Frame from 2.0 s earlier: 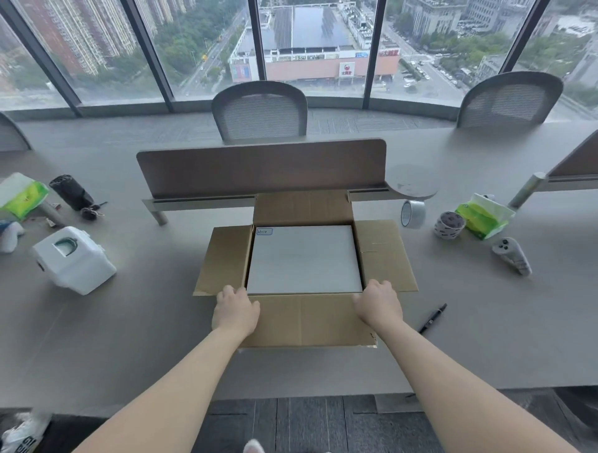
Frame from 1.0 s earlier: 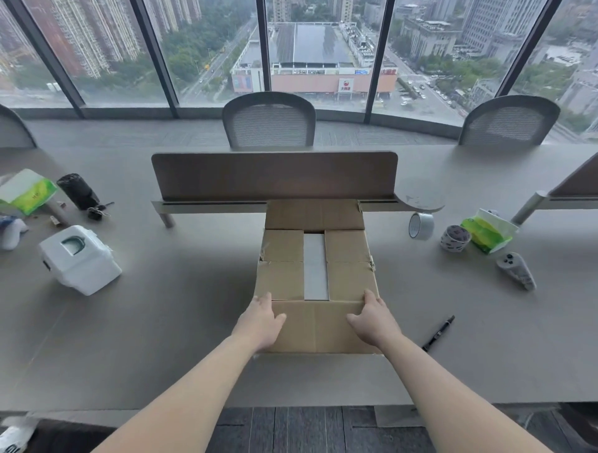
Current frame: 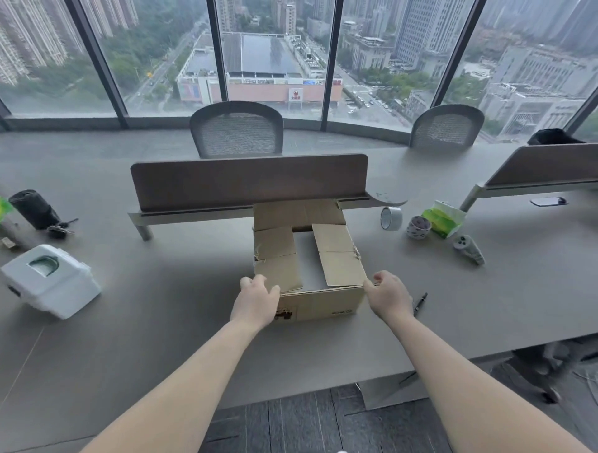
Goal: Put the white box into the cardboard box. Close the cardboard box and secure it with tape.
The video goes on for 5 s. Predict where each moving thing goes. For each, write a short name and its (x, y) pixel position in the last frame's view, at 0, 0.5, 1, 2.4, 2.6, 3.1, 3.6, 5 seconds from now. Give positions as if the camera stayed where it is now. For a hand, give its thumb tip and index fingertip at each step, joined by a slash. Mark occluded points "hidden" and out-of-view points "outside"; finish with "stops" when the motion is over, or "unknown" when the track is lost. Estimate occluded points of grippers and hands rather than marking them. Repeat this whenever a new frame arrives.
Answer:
brown cardboard box: (308, 263) (308, 261) (309, 258) (306, 250) (307, 256) (311, 264) (306, 267) (305, 258)
left hand: (273, 284)/(265, 282) (273, 260)/(257, 247) (286, 262)/(273, 252) (270, 199)/(248, 186) (273, 207)/(258, 203) (284, 251)/(275, 256) (280, 264)/(272, 260) (388, 214)/(381, 211)
right hand: (368, 281)/(373, 278) (352, 250)/(356, 244) (344, 254)/(347, 247) (331, 196)/(352, 188) (338, 198)/(351, 202) (339, 245)/(342, 253) (330, 260)/(332, 256) (400, 213)/(404, 215)

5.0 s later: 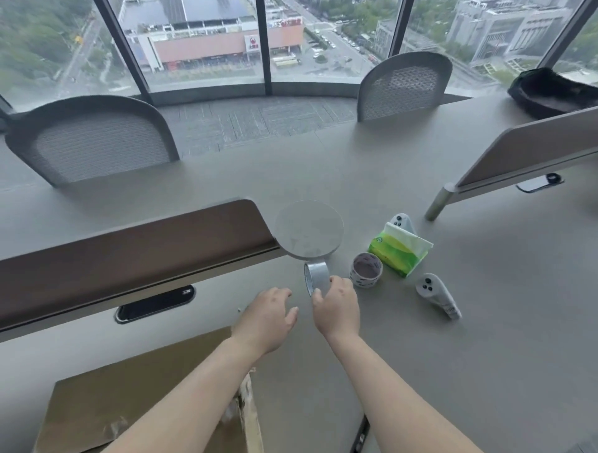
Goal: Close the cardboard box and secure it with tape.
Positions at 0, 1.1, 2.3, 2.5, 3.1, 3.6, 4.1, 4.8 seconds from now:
roll of clear packing tape: (317, 277) (313, 328) outside outside (94, 447) (104, 435) (104, 430) (79, 449)
left hand: (295, 303)/(289, 289) (296, 283)/(289, 276) outside outside outside outside outside outside/(38, 432)
right hand: (320, 289)/(330, 285) (317, 303)/(312, 305) outside outside outside (37, 447)/outside outside outside

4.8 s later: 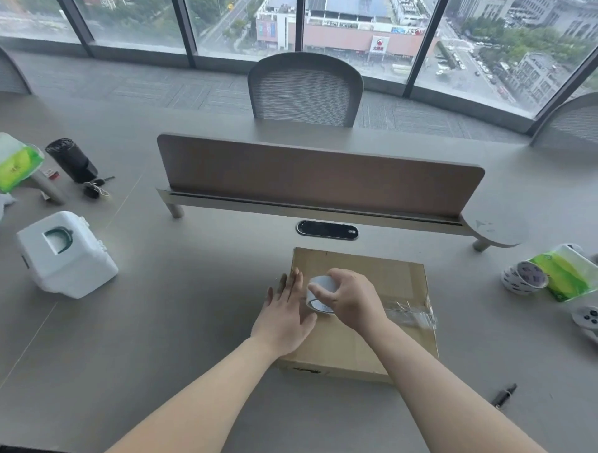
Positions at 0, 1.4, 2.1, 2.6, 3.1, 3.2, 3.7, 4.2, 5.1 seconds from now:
roll of clear packing tape: (322, 294) (367, 300) (398, 305) (419, 302) (441, 308) (449, 314) (455, 311) (448, 326) (440, 324)
left hand: (312, 308)/(297, 271) (332, 308)/(318, 273) (362, 317)/(336, 274) (383, 317)/(350, 275) (402, 320)/(369, 277) (402, 321)/(369, 278) (432, 324)/(396, 277) (433, 317)/(396, 277) (442, 315)/(424, 279)
right hand: (312, 283)/(333, 293) (355, 286)/(375, 296) (385, 294)/(401, 298) (408, 293)/(425, 297) (431, 293)/(455, 304) (436, 295)/(456, 301) (443, 297)/(456, 302) (433, 306)/(444, 313) (436, 310)/(444, 311)

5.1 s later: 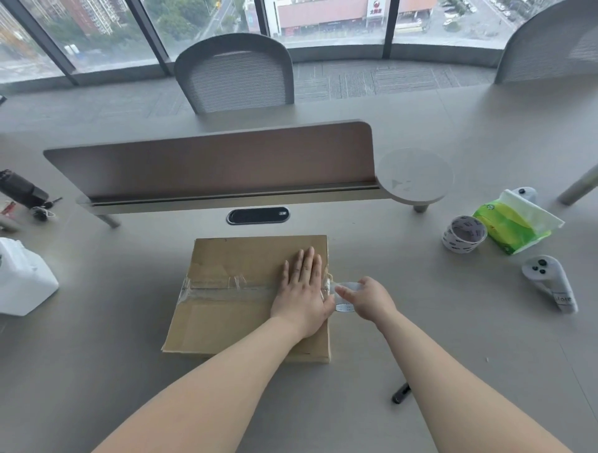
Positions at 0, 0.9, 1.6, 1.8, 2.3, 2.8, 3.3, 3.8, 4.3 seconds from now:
roll of clear packing tape: (348, 297) (369, 306) (356, 302) (349, 298) (354, 294) (368, 288) (374, 279) (402, 294) (397, 315)
black utility knife: (402, 393) (431, 385) (388, 340) (384, 323) (372, 317) (348, 297) (367, 335) (395, 363) (403, 354)
left hand: (332, 288)/(315, 253) (364, 300)/(361, 282) (347, 294)/(352, 290) (349, 295)/(346, 285) (360, 295)/(360, 290) (370, 289)/(374, 287) (374, 282)/(376, 280) (397, 294)/(397, 293) (391, 307)/(395, 309)
right hand: (337, 283)/(357, 283) (433, 367)/(436, 372) (389, 343)/(397, 347) (386, 329)/(392, 325) (377, 307)/(375, 315) (353, 302)/(355, 320) (371, 341)/(373, 358) (397, 349)/(396, 360) (423, 350)/(424, 346)

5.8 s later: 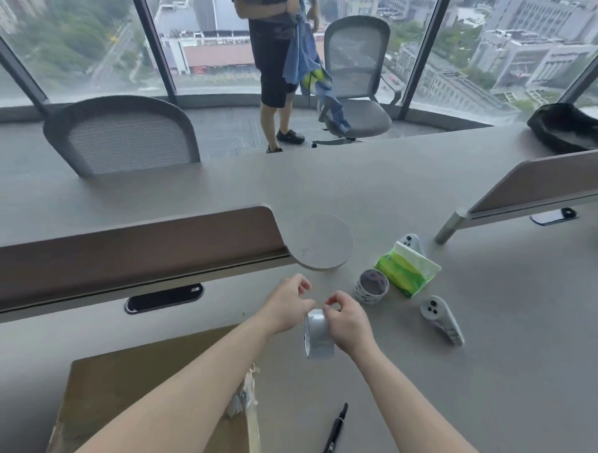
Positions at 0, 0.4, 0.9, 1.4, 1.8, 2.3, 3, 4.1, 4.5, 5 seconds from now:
brown cardboard box: (149, 392) (149, 392) (149, 392) (149, 392) (149, 392) (149, 392) (149, 392) (173, 412) (172, 413) (147, 430)
roll of clear packing tape: (318, 333) (321, 299) (320, 294) stops
left hand: (310, 303)/(310, 291) (320, 269)/(309, 271) (318, 264)/(309, 268) (312, 260)/(308, 266) (293, 286)/(287, 292) (202, 407)/(206, 392) (216, 446)/(215, 382) (91, 438)/(56, 430) (85, 440)/(50, 425) outside/(30, 442)
right hand: (326, 308)/(326, 311) (334, 269)/(331, 272) (332, 263)/(334, 264) (336, 260)/(339, 270) (325, 281)/(328, 282) (237, 401)/(232, 423) (219, 402)/(232, 397) (203, 409)/(246, 384) (202, 408)/(240, 401) (177, 432)/(214, 433)

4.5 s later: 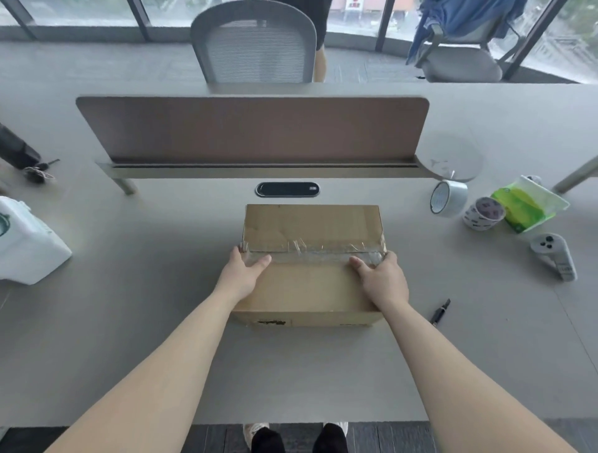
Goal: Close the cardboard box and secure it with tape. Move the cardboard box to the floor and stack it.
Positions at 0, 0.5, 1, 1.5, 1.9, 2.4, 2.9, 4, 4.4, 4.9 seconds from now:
brown cardboard box: (312, 263) (298, 267) (218, 246) (144, 347) outside hidden hidden hidden hidden hidden
left hand: (268, 253)/(234, 243) (249, 252)/(225, 248) (141, 253)/(112, 262) (13, 450)/outside outside unknown
right hand: (353, 255)/(376, 261) (340, 262)/(362, 274) (260, 224)/(288, 229) (185, 289)/(222, 273) outside unknown

